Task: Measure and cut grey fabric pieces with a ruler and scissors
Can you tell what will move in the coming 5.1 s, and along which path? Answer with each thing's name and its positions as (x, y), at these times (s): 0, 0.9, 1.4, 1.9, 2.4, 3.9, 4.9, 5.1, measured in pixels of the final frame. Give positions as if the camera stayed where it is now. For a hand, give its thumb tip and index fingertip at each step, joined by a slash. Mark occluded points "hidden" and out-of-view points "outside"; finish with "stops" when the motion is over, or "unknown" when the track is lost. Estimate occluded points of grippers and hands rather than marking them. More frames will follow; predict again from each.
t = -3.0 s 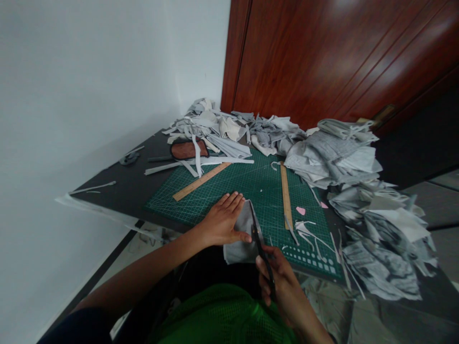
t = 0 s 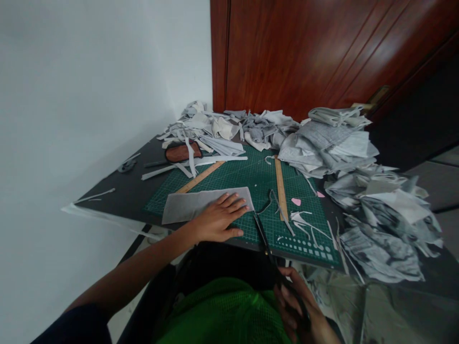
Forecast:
black scissors: (270, 256) (261, 250) (262, 249) (261, 249) (261, 248) (263, 253) (260, 247) (260, 247)
left hand: (243, 235)/(249, 211) (240, 253)/(248, 211) stops
right hand: (280, 284)/(275, 276) (264, 266)/(264, 260) (264, 266)/(265, 260) (263, 264)/(264, 259) (262, 265)/(263, 259) (268, 271)/(268, 266) (260, 262)/(263, 256) (260, 262)/(262, 257)

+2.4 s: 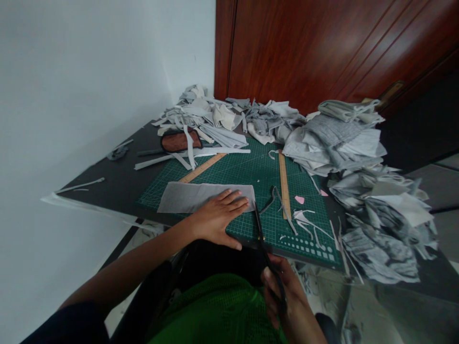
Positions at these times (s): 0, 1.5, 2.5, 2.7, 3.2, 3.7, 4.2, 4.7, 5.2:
right hand: (266, 268)/(264, 259) (271, 273)/(269, 265) (264, 263)/(265, 256) (264, 264)/(264, 256) (264, 266)/(264, 257) (261, 266)/(263, 258) (260, 267)/(263, 258) (267, 257)/(265, 253) (265, 249)/(263, 248)

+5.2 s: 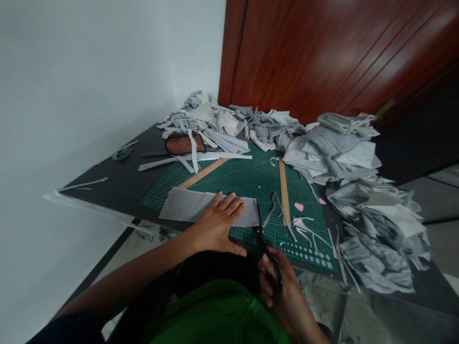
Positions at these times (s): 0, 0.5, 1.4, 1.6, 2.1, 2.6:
left hand: (246, 258)/(246, 207) (247, 259)/(246, 207) (246, 258)/(246, 207) (246, 258)/(246, 207) (246, 258)/(245, 207) (244, 247)/(238, 211)

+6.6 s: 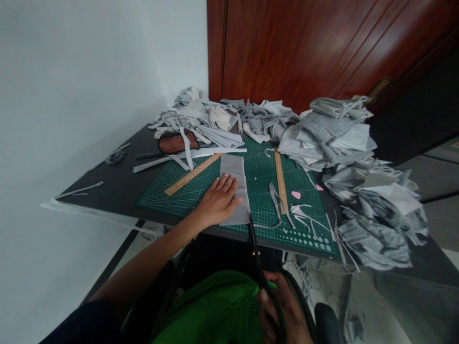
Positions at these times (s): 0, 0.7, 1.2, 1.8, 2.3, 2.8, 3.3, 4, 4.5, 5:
black scissors: (257, 260) (254, 246) (254, 240) (254, 242) (253, 243) (253, 244) (253, 245) (254, 247) stops
rectangular grey fabric piece: (234, 189) (234, 188) (234, 189) (234, 190) (234, 190) (234, 190) (234, 190) (234, 190) (233, 193) (235, 210)
right hand: (262, 286)/(259, 280) (259, 263)/(257, 259) (256, 255)/(257, 250) (255, 260)/(256, 255) (254, 263)/(256, 256) (254, 264)/(255, 256) (254, 266)/(255, 257) (252, 265)/(254, 256) (263, 266)/(260, 261) unknown

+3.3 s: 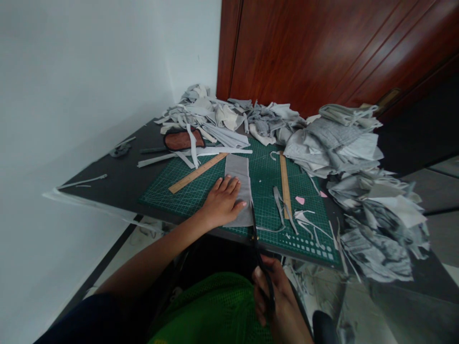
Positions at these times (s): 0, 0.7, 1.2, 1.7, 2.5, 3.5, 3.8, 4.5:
black scissors: (257, 248) (257, 251) (259, 250) (260, 253) (262, 256) (261, 257) (261, 257) (260, 241)
rectangular grey fabric piece: (238, 191) (238, 191) (238, 194) (239, 211) stops
right hand: (258, 270)/(257, 261) (255, 269)/(256, 260) (267, 272)/(263, 266) unknown

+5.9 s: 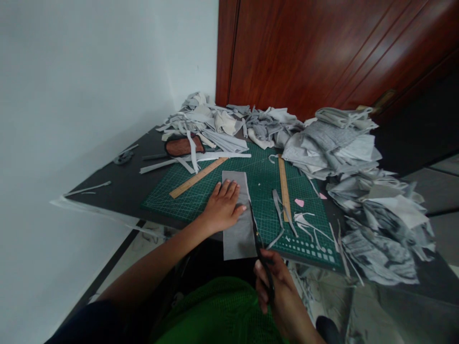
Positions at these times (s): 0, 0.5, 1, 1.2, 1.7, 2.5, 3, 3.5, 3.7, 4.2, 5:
rectangular grey fabric piece: (238, 215) (236, 220) (235, 220) (235, 220) (235, 220) (235, 220) (235, 220) (235, 221) (235, 225) stops
left hand: (244, 206)/(240, 188) (248, 226)/(240, 202) (242, 207)/(238, 189) (241, 206)/(238, 189) unknown
right hand: (259, 260)/(260, 256) (265, 271)/(264, 267) (258, 268)/(258, 262) (255, 264)/(255, 257) (253, 264)/(254, 259) (252, 266)/(253, 259) (252, 266)/(254, 258) (257, 266)/(256, 262) (263, 271)/(260, 268) (256, 262)/(258, 256) (255, 263)/(256, 256)

